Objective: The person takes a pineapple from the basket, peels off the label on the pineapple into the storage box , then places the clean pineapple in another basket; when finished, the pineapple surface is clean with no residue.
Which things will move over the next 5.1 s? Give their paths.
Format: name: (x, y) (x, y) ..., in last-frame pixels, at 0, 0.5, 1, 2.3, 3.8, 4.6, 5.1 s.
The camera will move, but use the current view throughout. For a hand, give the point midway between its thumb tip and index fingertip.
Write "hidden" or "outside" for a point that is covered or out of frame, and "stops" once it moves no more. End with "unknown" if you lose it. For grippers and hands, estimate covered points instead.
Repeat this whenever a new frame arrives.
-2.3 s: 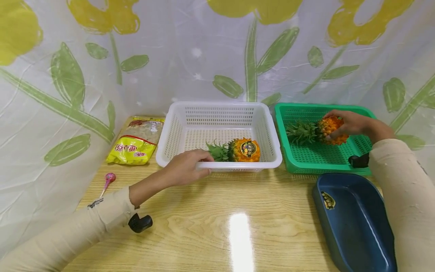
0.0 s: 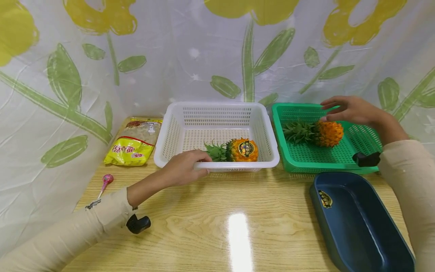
left hand: (206, 169) (206, 169) (206, 168) (177, 149) (168, 144) stops
right hand: (314, 112) (294, 115) (267, 127) (240, 143) (229, 146) stops

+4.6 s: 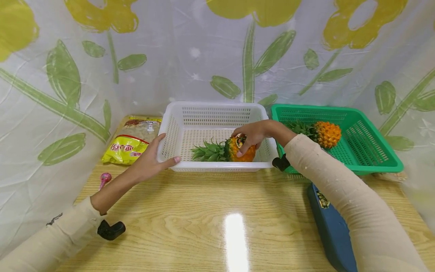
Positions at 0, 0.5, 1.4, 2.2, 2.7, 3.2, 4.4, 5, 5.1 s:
small orange pineapple: (230, 150) (229, 151) (229, 150) (230, 150) (232, 144) (236, 140) (241, 166) (234, 199) (233, 200)
round black and gold label: (241, 141) (241, 141) (241, 141) (241, 141) (246, 134) (254, 132) (270, 157) (264, 188) (262, 191)
right hand: (228, 145) (230, 146) (227, 148) (228, 145) (232, 140) (237, 137) (246, 162) (241, 192) (240, 194)

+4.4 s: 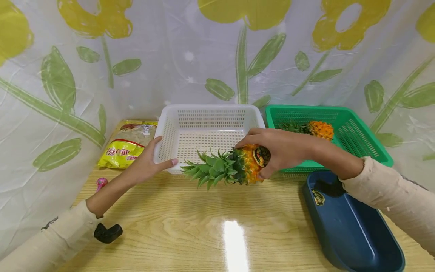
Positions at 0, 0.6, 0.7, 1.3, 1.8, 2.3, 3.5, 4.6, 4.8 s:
small orange pineapple: (236, 166) (230, 198) (229, 200) (224, 204) stops
round black and gold label: (262, 156) (257, 186) (256, 189) (245, 196) (242, 196) stops
left hand: (165, 147) (166, 147) (166, 147) (165, 147) (164, 147) (164, 147) (159, 143) (209, 190) (213, 194)
right hand: (241, 162) (237, 191) (236, 194) (229, 199) (226, 198) stops

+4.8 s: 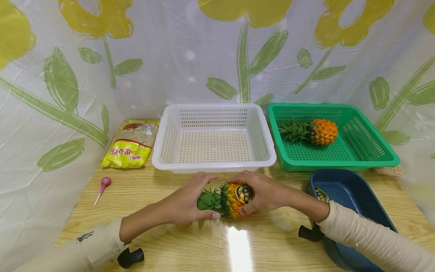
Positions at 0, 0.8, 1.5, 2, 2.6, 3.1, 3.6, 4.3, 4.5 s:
round black and gold label: (244, 193) (244, 193) (244, 193) (244, 193) (242, 193) (241, 193) (242, 193) (240, 203) (242, 202)
right hand: (228, 196) (228, 195) (233, 193) (237, 190) (238, 189) (239, 186) (240, 188) (241, 200) (243, 200)

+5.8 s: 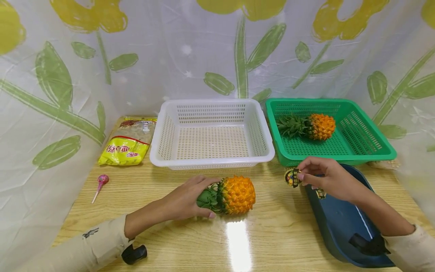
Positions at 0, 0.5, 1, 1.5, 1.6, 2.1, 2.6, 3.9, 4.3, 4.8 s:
round black and gold label: (294, 178) (310, 182) (324, 190) (332, 204) stops
right hand: (291, 174) (307, 174) (321, 182) (327, 195) (326, 196) (326, 199) (328, 192) (260, 185) (240, 181) (224, 188)

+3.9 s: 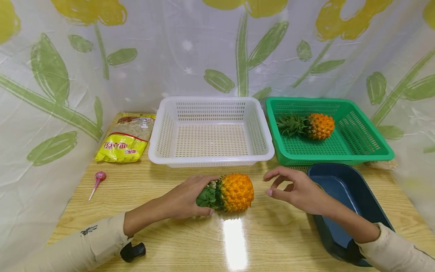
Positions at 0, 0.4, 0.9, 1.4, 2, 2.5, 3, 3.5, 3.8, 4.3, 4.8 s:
small orange pineapple: hidden (222, 193) (222, 193) (221, 193) (220, 193) (227, 194) (236, 191) (248, 188) (259, 184) (278, 167) (293, 147)
right hand: (260, 184) (239, 180) (223, 187) (220, 192) (223, 191) (229, 191) (237, 189) (251, 185) (261, 181) (280, 164) (295, 145)

